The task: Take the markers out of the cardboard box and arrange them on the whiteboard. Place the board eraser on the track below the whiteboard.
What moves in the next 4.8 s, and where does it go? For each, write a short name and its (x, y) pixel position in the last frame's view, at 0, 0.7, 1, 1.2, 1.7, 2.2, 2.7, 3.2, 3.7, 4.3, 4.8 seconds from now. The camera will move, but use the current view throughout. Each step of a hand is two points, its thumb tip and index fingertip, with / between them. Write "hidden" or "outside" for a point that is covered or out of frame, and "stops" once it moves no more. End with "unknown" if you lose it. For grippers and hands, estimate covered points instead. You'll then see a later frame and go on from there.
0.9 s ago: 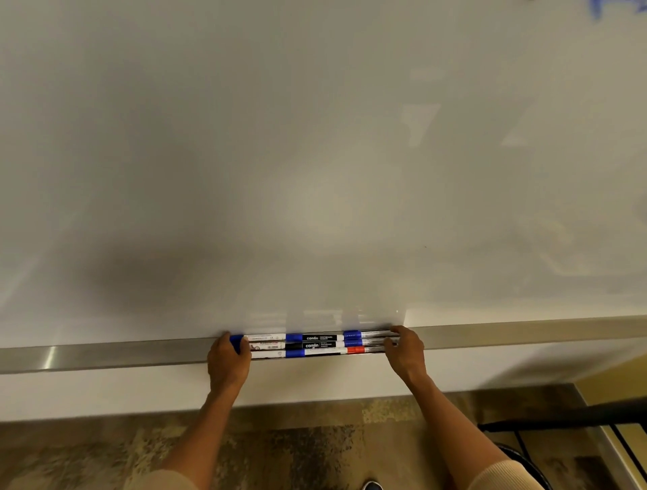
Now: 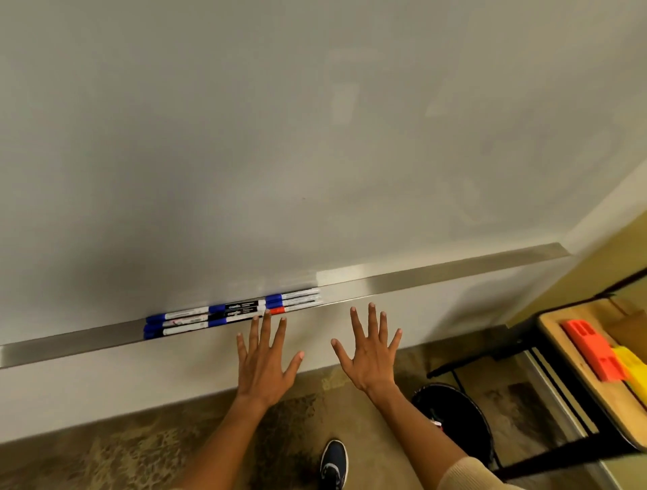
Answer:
red-orange board eraser: (594, 350) (594, 350) (594, 350) (594, 350) (594, 350) (600, 353) (563, 357) (444, 350) (308, 365) (272, 348) (275, 339)
yellow board eraser: (634, 372) (634, 372) (634, 372) (634, 372) (634, 372) (626, 375) (632, 377) (526, 350) (391, 312) (353, 287) (356, 287)
left hand: (301, 352)/(279, 317) (446, 447)/(426, 390) (518, 443)/(492, 388) (567, 423)/(536, 372) (607, 382)/(617, 349) (590, 346)/(620, 336) (564, 367)/(564, 344) (451, 364)/(439, 337) (314, 379)/(300, 349) (279, 362)/(263, 336) (281, 351)/(265, 327)
right hand: (335, 338)/(356, 311) (513, 446)/(554, 421) (596, 460)/(644, 447) (633, 437)/outside outside (641, 428)/outside outside (540, 383)/(544, 357) (415, 337)/(405, 311) (379, 305)/(362, 277) (328, 317)/(325, 291)

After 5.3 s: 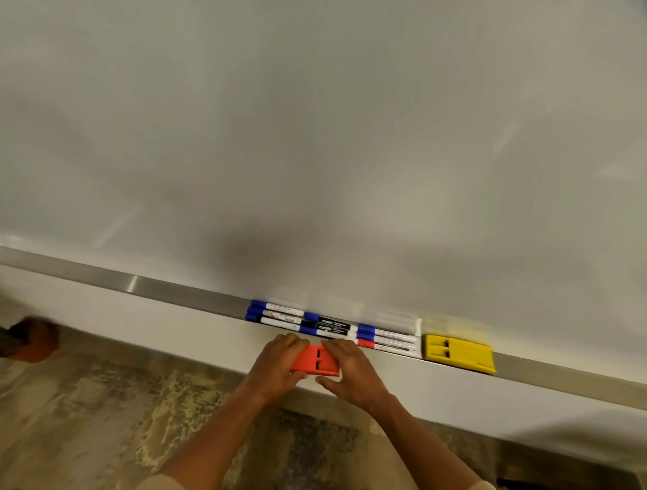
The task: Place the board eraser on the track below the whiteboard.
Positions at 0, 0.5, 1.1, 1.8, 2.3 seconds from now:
red-orange board eraser: (310, 360) (236, 314) (213, 300) (211, 299) (199, 299)
left hand: (311, 373)/(309, 338) (213, 337)/(209, 303) (169, 327)/(170, 303) (165, 322)/(174, 294) (186, 334)/(191, 300)
right hand: (314, 379)/(321, 339) (252, 333)/(261, 311) (226, 321)/(232, 301) (246, 333)/(245, 322) (237, 330)/(249, 306)

